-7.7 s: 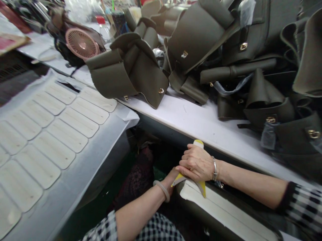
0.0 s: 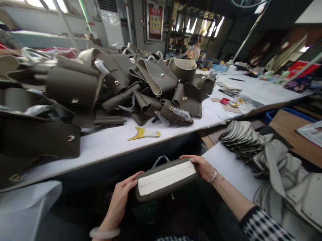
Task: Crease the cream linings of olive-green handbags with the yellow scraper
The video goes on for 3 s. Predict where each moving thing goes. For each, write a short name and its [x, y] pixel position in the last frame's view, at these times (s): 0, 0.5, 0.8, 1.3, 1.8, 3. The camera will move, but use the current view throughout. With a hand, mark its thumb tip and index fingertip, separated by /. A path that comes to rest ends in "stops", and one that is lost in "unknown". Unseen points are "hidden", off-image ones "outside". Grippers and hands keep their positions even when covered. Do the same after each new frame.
olive-green handbag with cream lining: [167, 181] [166, 178] [166, 180] [167, 179] [167, 178] [173, 177]
left hand: [137, 178]/[141, 172] [140, 175]/[143, 171] [140, 175]/[142, 173] [142, 171]/[144, 170] [135, 179]/[139, 172] [133, 180]/[139, 172]

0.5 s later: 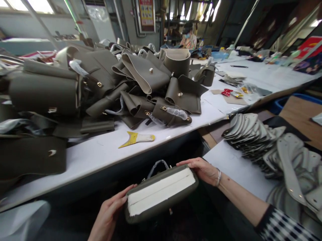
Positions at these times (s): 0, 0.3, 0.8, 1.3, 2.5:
olive-green handbag with cream lining: [161, 193] [161, 195] [162, 193] [163, 191] [168, 190]
left hand: [129, 193]/[135, 185] [131, 192]/[135, 186] [132, 186]/[137, 182] [124, 197]/[131, 185] [121, 200]/[130, 187]

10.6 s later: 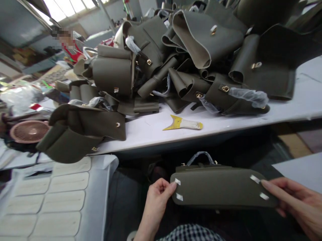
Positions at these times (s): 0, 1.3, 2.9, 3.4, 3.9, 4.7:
olive-green handbag with cream lining: [211, 169] [209, 166] [207, 166] [214, 168] [209, 168] [216, 190]
olive-green base panel with metal feet: [222, 188] [214, 188] [210, 189] [221, 188] [221, 189] [216, 190]
right hand: [260, 184]/[263, 188] [260, 177]/[268, 191] [257, 177]/[266, 190] [259, 180]/[264, 189] [260, 184]/[263, 188] [261, 178]/[257, 169]

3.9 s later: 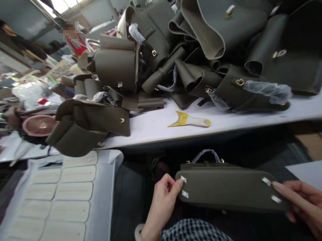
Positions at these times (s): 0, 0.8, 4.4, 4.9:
olive-green handbag with cream lining: [216, 167] [223, 191] [254, 177] [155, 177]
olive-green base panel with metal feet: [229, 190] [224, 191] [236, 164] [131, 182]
left hand: [181, 178]/[174, 190] [176, 180]/[189, 173] unknown
right hand: [273, 188]/[276, 192] [275, 182]/[271, 171] [285, 220]/[285, 174] [120, 214]/[133, 165]

